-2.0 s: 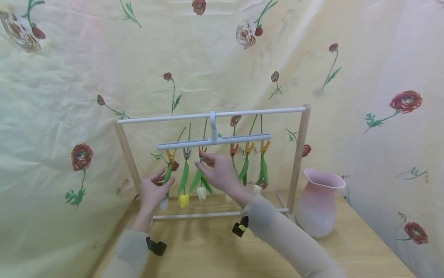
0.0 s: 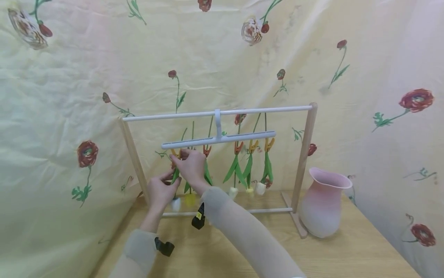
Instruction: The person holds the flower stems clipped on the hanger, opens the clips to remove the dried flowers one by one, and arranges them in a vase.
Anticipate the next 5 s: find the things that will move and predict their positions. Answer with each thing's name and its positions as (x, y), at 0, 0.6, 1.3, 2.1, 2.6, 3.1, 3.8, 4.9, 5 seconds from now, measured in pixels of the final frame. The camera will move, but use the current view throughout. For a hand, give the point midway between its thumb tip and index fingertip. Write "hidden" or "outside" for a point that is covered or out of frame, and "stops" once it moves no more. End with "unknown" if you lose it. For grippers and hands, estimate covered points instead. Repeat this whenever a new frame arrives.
pale blue-white tulip: (176, 176) (176, 177) (168, 188) (143, 215) (142, 227) (134, 226) (94, 227) (199, 215) (204, 213)
left hand: (184, 173) (186, 175) (177, 186) (154, 217) (150, 230) (143, 228) (110, 226) (208, 217) (213, 217)
right hand: (180, 156) (179, 155) (178, 155) (180, 156) (181, 159) (183, 154) (206, 159) (231, 203) (236, 206)

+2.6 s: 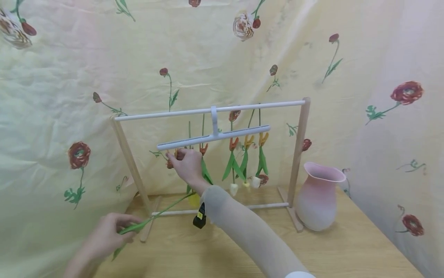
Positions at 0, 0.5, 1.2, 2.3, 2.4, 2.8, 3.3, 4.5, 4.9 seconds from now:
pale blue-white tulip: (137, 227) (129, 226) (88, 228) (194, 213) (198, 211) (198, 210) (208, 209) (250, 144) (314, 100)
left hand: (146, 229) (139, 227) (105, 227) (203, 215) (208, 215) (221, 213) (231, 214) (191, 167) (187, 166)
right hand: (175, 157) (176, 153) (199, 157) (225, 200) (230, 203) (244, 209) (247, 212) (298, 156) (336, 117)

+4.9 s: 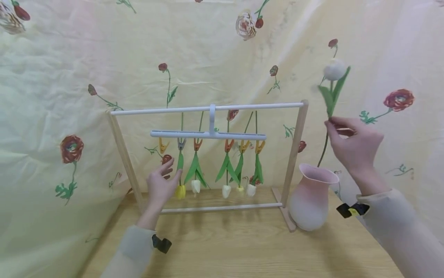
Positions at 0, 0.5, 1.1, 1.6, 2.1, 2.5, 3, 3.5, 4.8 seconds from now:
pale blue-white tulip: (332, 104) (327, 119) (317, 145) (316, 147) (317, 165) (324, 166) stops
right hand: (335, 120) (330, 134) (322, 163) (320, 165) (327, 164) (306, 152) (277, 147) (251, 152) (221, 156)

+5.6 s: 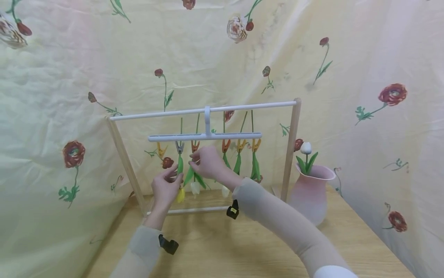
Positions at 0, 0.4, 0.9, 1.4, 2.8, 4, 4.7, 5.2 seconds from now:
yellow tulip: (180, 169) (181, 170) (182, 171) (184, 171) (178, 184) (151, 261) (200, 245) (219, 236)
left hand: (187, 169) (188, 169) (189, 170) (191, 172) (184, 188) (150, 269) (200, 248) (217, 238)
right hand: (197, 160) (192, 157) (189, 154) (188, 153) (186, 157) (183, 165) (219, 227) (238, 237)

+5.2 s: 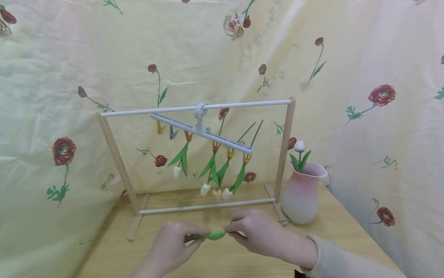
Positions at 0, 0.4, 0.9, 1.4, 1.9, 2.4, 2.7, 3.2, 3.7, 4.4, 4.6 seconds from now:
yellow tulip: (216, 235) (219, 233) (223, 227) (236, 201) (309, 121) (332, 109) (325, 124) (311, 138) (308, 142) (300, 165) (300, 165)
white tulip: (182, 156) (182, 156) (182, 156) (182, 156) (182, 156) (182, 156) (182, 156) (183, 161) (183, 161) (188, 164) (188, 165)
left hand: (214, 237) (219, 234) (220, 229) (204, 208) (184, 182) (187, 168) (190, 163) (189, 159) (190, 158) (196, 162) (196, 163)
right hand: (235, 235) (237, 232) (244, 225) (265, 200) (319, 138) (335, 124) (329, 138) (319, 154) (316, 159) (321, 156) (317, 152)

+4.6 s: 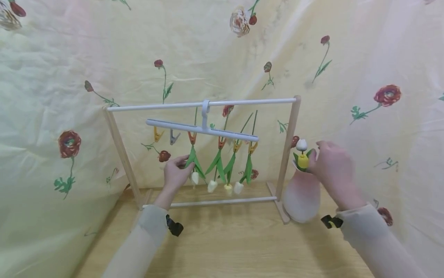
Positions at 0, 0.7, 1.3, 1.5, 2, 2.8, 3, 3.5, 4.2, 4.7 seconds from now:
white tulip: (193, 161) (195, 164) (198, 165) (198, 165) (198, 167) (194, 168) (189, 173) (178, 195) (165, 226) (190, 231)
left hand: (199, 160) (202, 161) (204, 161) (204, 161) (204, 162) (200, 167) (196, 173) (183, 195) (172, 227) (195, 232)
right hand: (321, 151) (242, 169) (210, 153) (207, 149) (199, 142) (198, 141) (198, 140) (199, 143) stops

